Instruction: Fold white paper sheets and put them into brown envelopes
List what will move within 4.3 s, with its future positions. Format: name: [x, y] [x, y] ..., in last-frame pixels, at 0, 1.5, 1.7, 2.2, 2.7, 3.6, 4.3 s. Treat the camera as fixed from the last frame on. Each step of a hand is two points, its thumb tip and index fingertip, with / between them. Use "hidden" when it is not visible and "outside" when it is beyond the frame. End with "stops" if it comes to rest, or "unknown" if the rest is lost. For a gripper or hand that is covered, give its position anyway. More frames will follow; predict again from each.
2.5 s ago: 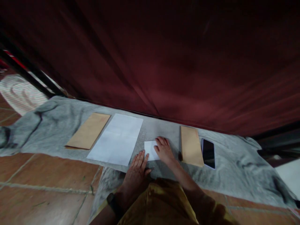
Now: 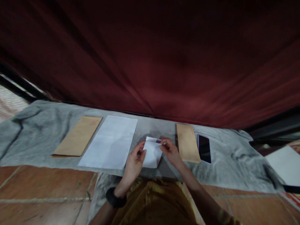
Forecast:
folded white paper: [152, 153] [155, 148] [155, 147] stops
left hand: [145, 150]/[145, 142] [144, 155]/[145, 156] [144, 151]/[144, 147] [158, 160]/[158, 151] [158, 154]/[157, 145] [159, 149]/[158, 140] [152, 150]/[150, 139]
right hand: [161, 147]/[160, 145] [167, 160]/[165, 159] [166, 155]/[166, 151] [166, 153]/[166, 147] [165, 149]/[166, 142] [166, 144]/[168, 139] [158, 150]/[160, 141]

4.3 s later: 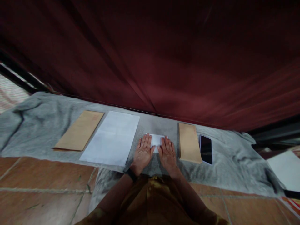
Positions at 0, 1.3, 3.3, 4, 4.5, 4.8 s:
left hand: [153, 148]/[152, 137] [165, 168]/[159, 150] unknown
right hand: [160, 149]/[162, 139] [160, 150]/[159, 141] [168, 149]/[167, 142] [157, 152]/[157, 143] [158, 153]/[160, 144] [161, 156]/[167, 146]

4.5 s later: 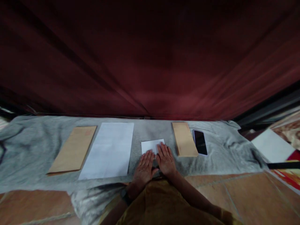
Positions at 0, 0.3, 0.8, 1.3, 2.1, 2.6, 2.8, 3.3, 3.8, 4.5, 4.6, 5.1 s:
left hand: [156, 169]/[154, 155] [152, 172]/[147, 157] [150, 160]/[149, 153] [152, 156]/[146, 145] [153, 158]/[152, 146] [157, 175]/[159, 159] [157, 177]/[158, 159] [154, 177]/[153, 159] [153, 162]/[153, 151] [151, 152]/[149, 154] [150, 154]/[150, 157] [157, 155]/[154, 144]
right hand: [157, 156]/[158, 146] [161, 157]/[164, 147] [154, 153]/[153, 145] [157, 154]/[161, 144] [156, 155]/[154, 146] [161, 156]/[160, 146] [161, 157]/[161, 146] [164, 154]/[165, 145] [164, 148]/[164, 151] [163, 149]/[163, 144] stops

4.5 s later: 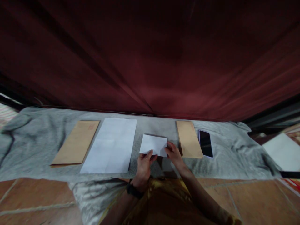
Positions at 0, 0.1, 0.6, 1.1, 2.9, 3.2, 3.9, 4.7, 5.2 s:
folded white paper: [154, 145] [154, 146] [155, 147] [155, 147] [162, 146] [157, 148] stops
left hand: [153, 150]/[151, 152] [153, 152]/[152, 156] [160, 154]/[157, 142] [154, 153]/[154, 142] [152, 151]/[149, 143] [145, 149]/[143, 139] [146, 147]/[145, 136] [156, 158]/[151, 146] [149, 160]/[147, 148]
right hand: [165, 148]/[165, 143] [166, 149]/[166, 143] [167, 149]/[166, 143] [158, 151]/[158, 142] [166, 148]/[162, 145] [170, 150]/[169, 150] [155, 151]/[154, 143] [156, 153]/[156, 143] [160, 153]/[161, 143]

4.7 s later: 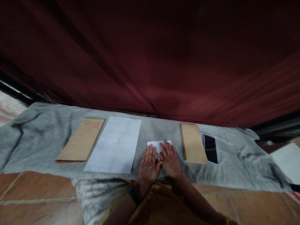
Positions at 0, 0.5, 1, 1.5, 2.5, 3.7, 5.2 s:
folded white paper: [159, 151] [159, 151] [159, 150] [160, 150] [160, 152] [160, 152] [166, 146]
brown envelope: [82, 139] [82, 139] [82, 139] [82, 139] [82, 139] [82, 139] [58, 131]
left hand: [159, 161]/[155, 148] [153, 162]/[151, 150] [153, 162]/[152, 150] [157, 165]/[155, 153] [158, 177]/[154, 159] [148, 169]/[149, 158] [61, 141]/[54, 146]
right hand: [160, 155]/[160, 145] [163, 156]/[165, 145] [160, 153]/[159, 144] [157, 154]/[154, 145] [162, 155]/[163, 144] [154, 159]/[155, 147] [154, 159]/[155, 147]

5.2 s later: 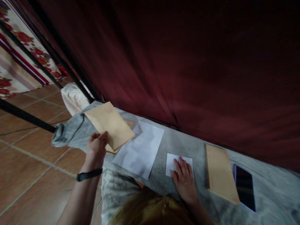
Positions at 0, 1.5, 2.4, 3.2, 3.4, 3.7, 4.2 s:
brown envelope: [110, 125] [166, 148] [156, 166] [158, 165] [159, 164] stops
left hand: [109, 132]/[104, 135] [164, 170]/[167, 155] [164, 183]/[170, 156] [166, 182]/[172, 156] [166, 183]/[172, 156] [167, 182]/[173, 156] [167, 174]/[176, 156]
right hand: [172, 173]/[175, 160] [181, 162]/[181, 165] [179, 167]/[175, 165] [180, 167]/[177, 167] [179, 167]/[175, 166] [180, 167]/[177, 166] [182, 167]/[179, 166]

